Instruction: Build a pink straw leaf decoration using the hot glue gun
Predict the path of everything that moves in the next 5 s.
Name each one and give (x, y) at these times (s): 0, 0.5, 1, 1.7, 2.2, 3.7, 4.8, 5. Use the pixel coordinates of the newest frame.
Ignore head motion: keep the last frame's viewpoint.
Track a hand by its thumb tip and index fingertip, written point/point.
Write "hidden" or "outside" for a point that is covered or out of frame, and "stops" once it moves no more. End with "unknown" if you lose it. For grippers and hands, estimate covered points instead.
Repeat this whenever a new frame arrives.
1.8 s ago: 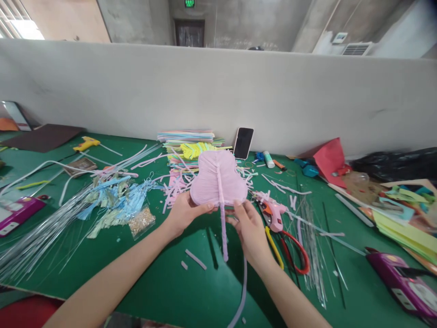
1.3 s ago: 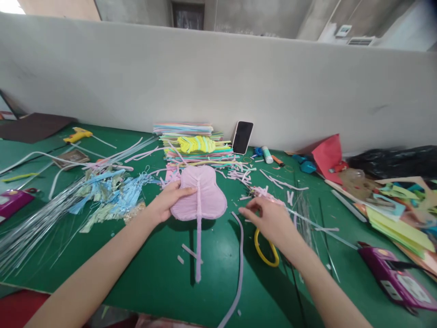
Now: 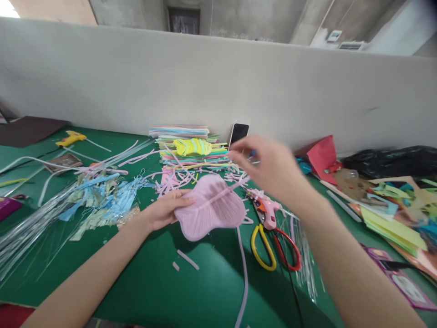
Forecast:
pink pipe-cleaner leaf with stem: (210, 204) (201, 181) (193, 181) (191, 177) (199, 184) (192, 182) stops
pink hot glue gun: (267, 208) (268, 203) (271, 210) (260, 217) (256, 222) (257, 231) stops
left hand: (198, 201)/(202, 194) (200, 191)/(196, 172) (197, 191)/(189, 171) (183, 177)/(196, 176) (187, 179)/(209, 185) (200, 191)/(196, 179) (200, 192)/(198, 184) (200, 192)/(198, 185)
right hand: (231, 163)/(234, 168) (258, 206)/(271, 216) (259, 209)/(262, 213) (254, 223)/(253, 239) (251, 230)/(252, 247) (240, 237)/(245, 242) (240, 238)/(244, 244) (241, 236)/(246, 241)

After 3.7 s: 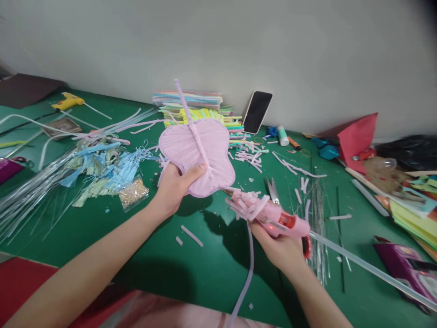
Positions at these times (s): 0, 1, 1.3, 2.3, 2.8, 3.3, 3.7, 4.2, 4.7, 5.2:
pink hot glue gun: (272, 215) (269, 214) (269, 214) (274, 211) (277, 209) (273, 210) (274, 209) (275, 207) (276, 206) (279, 205)
left hand: (209, 164)/(204, 151) (209, 166)/(206, 157) (208, 166)/(205, 158) (209, 165)/(203, 161) (209, 165)/(203, 167) unknown
right hand: (250, 219)/(256, 225) (249, 220)/(253, 227) (251, 218)/(256, 224) (255, 217)/(259, 226) (257, 214)/(264, 224) (257, 216)/(264, 226) (258, 216)/(266, 226) (260, 214)/(270, 226) (261, 213)/(273, 223) (263, 211)/(275, 222)

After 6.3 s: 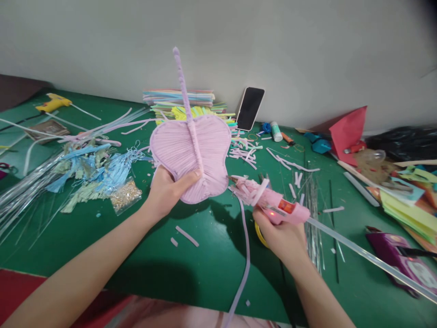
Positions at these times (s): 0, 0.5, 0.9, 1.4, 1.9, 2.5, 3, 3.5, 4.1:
pink pipe-cleaner leaf with stem: (194, 154) (195, 156) (198, 158) (202, 163) (202, 163) (201, 161) (197, 158) (194, 154) (199, 160)
left hand: (201, 171)/(198, 164) (202, 173)/(198, 160) (203, 175)/(199, 164) (206, 180)/(203, 174) (206, 180)/(203, 174) (205, 178)/(201, 169) (203, 175)/(200, 164) (201, 172)/(197, 164) (202, 178)/(198, 163)
right hand: (258, 208)/(268, 219) (258, 208)/(268, 218) (257, 207)/(263, 217) (256, 204)/(260, 213) (255, 206)/(261, 215) (256, 208)/(262, 217) (255, 209)/(263, 220) (255, 212)/(259, 218) (258, 209)/(261, 216)

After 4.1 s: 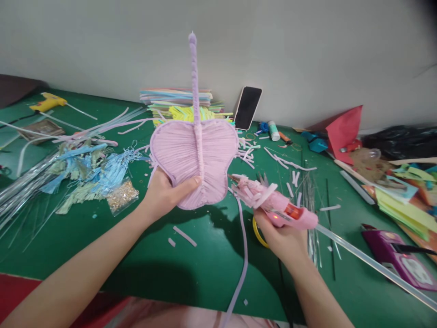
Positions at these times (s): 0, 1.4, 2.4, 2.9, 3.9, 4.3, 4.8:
pink pipe-cleaner leaf with stem: (197, 159) (203, 165) (205, 169) stops
pink hot glue gun: (279, 204) (282, 201) (288, 200) (290, 201) (297, 198) (294, 199) (292, 199)
left hand: (200, 178)/(196, 163) (205, 182)/(201, 169) (207, 185)/(204, 171) (206, 186)/(203, 171) (208, 188)/(205, 171) (208, 187)/(205, 164) (206, 187)/(204, 165)
right hand: (256, 208)/(259, 216) (260, 207)/(266, 217) (265, 205)/(274, 215) (265, 203)/(269, 210) (270, 199)/(278, 211) (269, 201)/(279, 213) (268, 204)/(276, 215)

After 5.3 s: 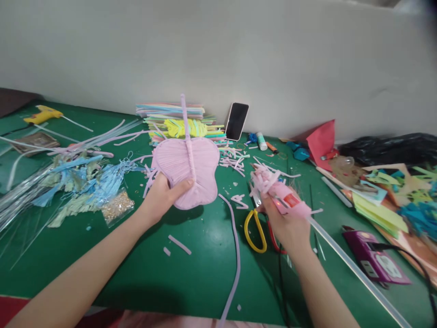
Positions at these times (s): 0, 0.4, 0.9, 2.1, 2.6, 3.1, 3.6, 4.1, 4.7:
pink pipe-cleaner leaf with stem: (189, 169) (180, 165) (184, 166) (202, 209) (202, 210) (197, 209) stops
pink hot glue gun: (281, 193) (256, 188) (258, 195) stops
long lilac pipe cleaner: (238, 256) (238, 256) (231, 252) (207, 231) (186, 243) (185, 235) (179, 233) (168, 228) (168, 230)
left hand: (196, 179)/(191, 172) (177, 164)/(181, 156) (172, 163)/(176, 164) (194, 191)/(196, 192) (177, 198)/(182, 196) (177, 201)/(185, 199) (177, 201)/(184, 199) (180, 209)/(185, 201) (181, 212)/(186, 201)
right hand: (264, 196)/(265, 200) (262, 199)/(260, 192) (234, 211)/(241, 217) (235, 233)/(227, 229) (205, 252)/(201, 248) (194, 244)/(192, 241) (192, 245)/(187, 241) (189, 245)/(184, 238) (188, 247)/(182, 241)

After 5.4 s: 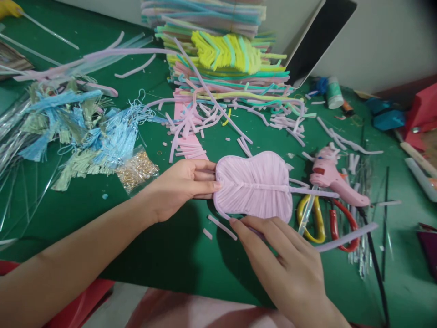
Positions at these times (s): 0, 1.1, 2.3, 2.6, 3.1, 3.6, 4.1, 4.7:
pink pipe-cleaner leaf with stem: (254, 187) (257, 184) (259, 182) (259, 182) (261, 181) (260, 178) stops
long lilac pipe cleaner: (263, 235) (267, 226) (269, 223) (269, 224) (300, 232) (320, 219) (323, 211) (317, 212)
left hand: (231, 190)/(229, 172) (230, 181)/(235, 172) (233, 182)/(240, 170) (232, 195)/(239, 169) (233, 191)/(239, 168) (237, 194)/(234, 164) (237, 193)/(233, 165) (236, 199)/(230, 165)
right hand: (248, 233)/(233, 224) (252, 222)/(238, 215) (258, 220)/(241, 214) (260, 222)/(241, 215) (300, 238)/(271, 224) (289, 221)/(267, 212) (287, 211)/(266, 204) (286, 208)/(264, 201)

